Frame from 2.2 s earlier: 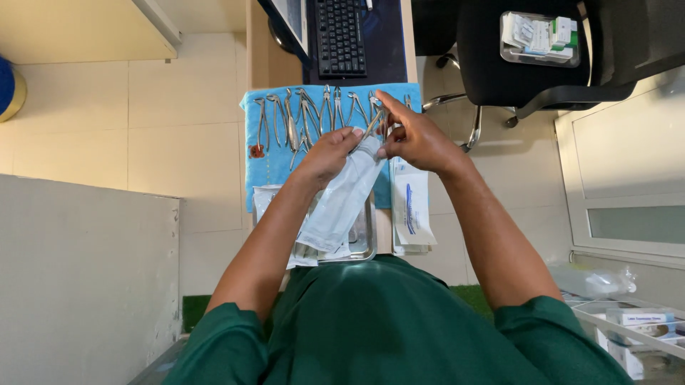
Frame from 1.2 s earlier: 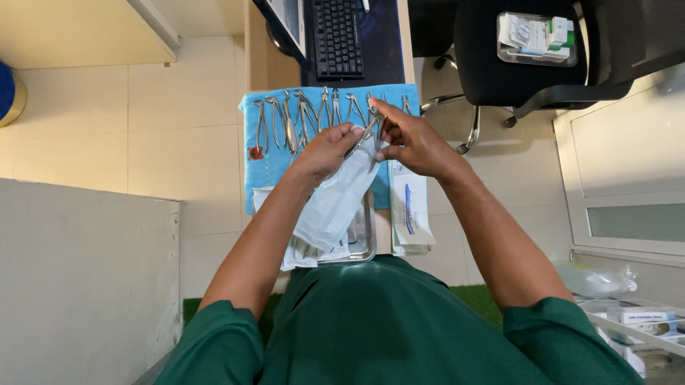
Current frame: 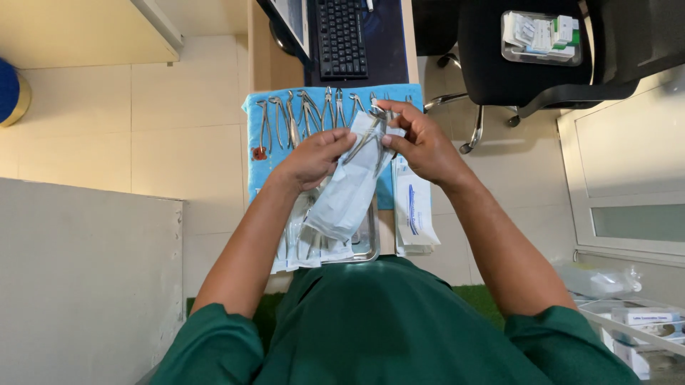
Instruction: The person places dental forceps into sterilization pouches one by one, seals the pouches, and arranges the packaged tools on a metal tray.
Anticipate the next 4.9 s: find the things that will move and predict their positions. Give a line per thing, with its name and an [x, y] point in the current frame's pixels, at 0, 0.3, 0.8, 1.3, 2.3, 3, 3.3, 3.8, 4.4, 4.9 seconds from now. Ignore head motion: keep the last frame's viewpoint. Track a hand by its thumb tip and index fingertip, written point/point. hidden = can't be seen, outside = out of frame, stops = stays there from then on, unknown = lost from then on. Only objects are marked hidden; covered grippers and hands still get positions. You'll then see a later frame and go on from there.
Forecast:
white sterilization pouch: [354, 179] [356, 177] [369, 165] [377, 171] [380, 162] [378, 164] [376, 165] [379, 170] stops
steel dental forceps: [375, 134] [377, 132] [373, 126] [384, 123] [383, 124] [385, 125] [383, 129] [384, 130] [388, 131] [387, 142]
left hand: [352, 134]/[365, 139] [351, 149]/[357, 153] [357, 147]/[362, 144] [374, 141]/[378, 140] [370, 147]/[376, 127] [371, 142]/[374, 141] [368, 140]/[370, 143] [372, 144]/[370, 147] [377, 146]/[372, 148] [376, 147]/[372, 150]
right hand: [384, 142]/[379, 107] [384, 157]/[393, 99] [390, 142]/[383, 136] [398, 142]/[396, 129] [402, 141]/[398, 135] [401, 147]/[406, 147] [401, 148]/[406, 149] [399, 148]/[405, 149] [396, 150]/[400, 148] [395, 159]/[394, 104]

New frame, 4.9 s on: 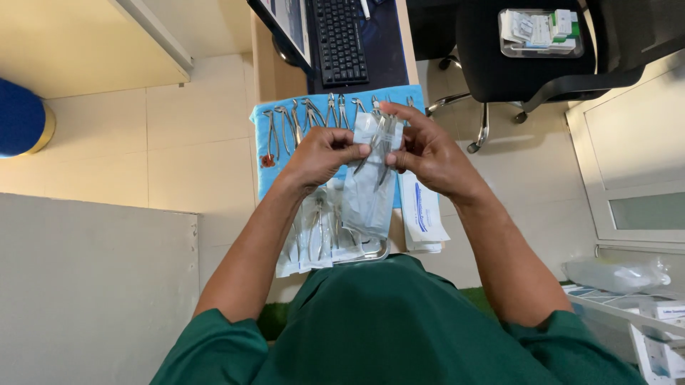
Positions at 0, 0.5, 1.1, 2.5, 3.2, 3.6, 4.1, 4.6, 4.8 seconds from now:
white sterilization pouch: [371, 174] [371, 176] [374, 177] [382, 169] [379, 172] [379, 171] [389, 156] [392, 152] [388, 142]
steel dental forceps: [378, 144] [379, 143] [378, 152] [389, 144] [389, 150] [388, 155] [401, 142] [400, 145] [396, 139]
right hand: [386, 160]/[381, 107] [389, 159]/[383, 111] [391, 155]/[384, 126] [404, 151]/[400, 108] [405, 147]/[398, 115] [402, 148]/[398, 128] [420, 129]/[424, 107] [419, 132]/[421, 116] [427, 128]/[428, 124]

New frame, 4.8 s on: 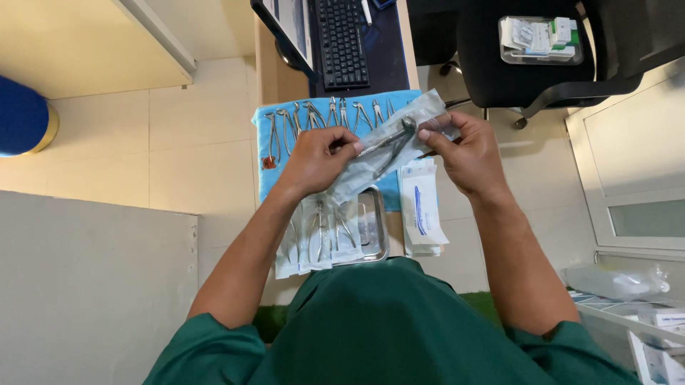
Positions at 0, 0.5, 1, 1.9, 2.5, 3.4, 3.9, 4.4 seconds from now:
white sterilization pouch: [383, 147] [403, 139] [369, 147] [379, 140] [374, 144] [370, 142] [362, 131] [339, 142]
steel dental forceps: [391, 144] [406, 135] [384, 151] [373, 161] [371, 162] [372, 159] [369, 149] [352, 155]
left hand: [361, 147]/[359, 146] [361, 167]/[360, 160] [278, 97]/[323, 96] [358, 156]/[372, 154] [356, 152]/[368, 152] [358, 150]/[363, 151] [356, 145]/[364, 146] [340, 126]/[350, 111]
right hand: [422, 133]/[422, 130] [444, 120]/[473, 79] [405, 159]/[401, 142] [400, 141]/[391, 145] [387, 142]/[387, 151] [386, 136]/[387, 139] [382, 139]/[379, 130] [365, 180]/[364, 162]

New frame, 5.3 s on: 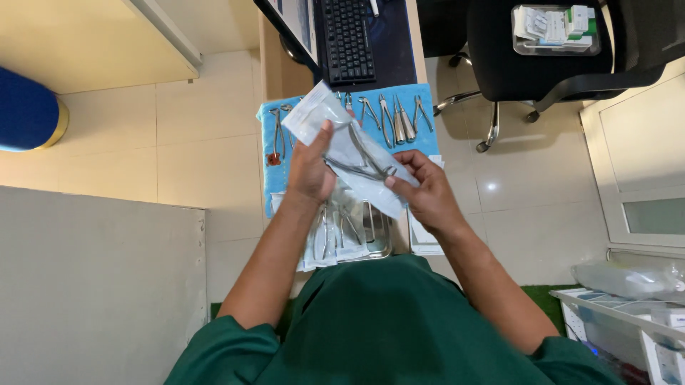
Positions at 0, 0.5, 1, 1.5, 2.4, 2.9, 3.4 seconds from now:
white sterilization pouch: [349, 150] [365, 156] [369, 181] [365, 177] [361, 143] [366, 145] [366, 139]
steel dental forceps: [363, 160] [378, 155] [368, 178] [362, 173] [364, 155] [370, 157] [368, 147]
left hand: [329, 124]/[338, 111] [297, 139]/[301, 129] [370, 168]/[373, 160] [346, 144]/[345, 159] [365, 168]/[368, 166] [366, 169]/[372, 168] [364, 161]/[367, 156]
right hand: [387, 180]/[389, 163] [413, 149]/[412, 144] [397, 143]/[401, 116] [381, 170]/[379, 173] [365, 188]/[401, 147] [367, 187]/[385, 161] [361, 182]/[386, 142]

